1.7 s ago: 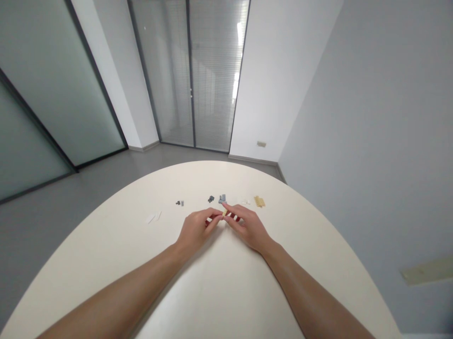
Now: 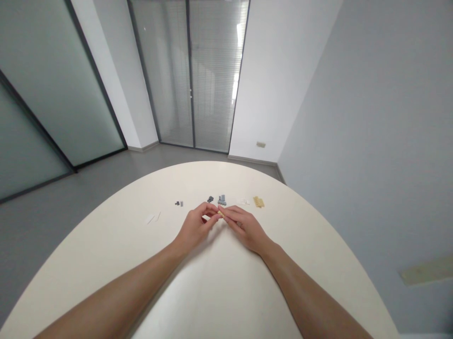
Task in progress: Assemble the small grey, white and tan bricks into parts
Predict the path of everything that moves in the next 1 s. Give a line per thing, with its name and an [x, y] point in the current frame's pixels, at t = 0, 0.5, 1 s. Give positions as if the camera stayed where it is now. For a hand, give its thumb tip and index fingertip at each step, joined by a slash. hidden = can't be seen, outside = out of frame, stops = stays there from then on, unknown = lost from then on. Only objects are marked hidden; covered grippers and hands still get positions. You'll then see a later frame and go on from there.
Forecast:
right hand: [226, 219]/[215, 207] [226, 217]/[217, 213] [228, 213]/[222, 213]

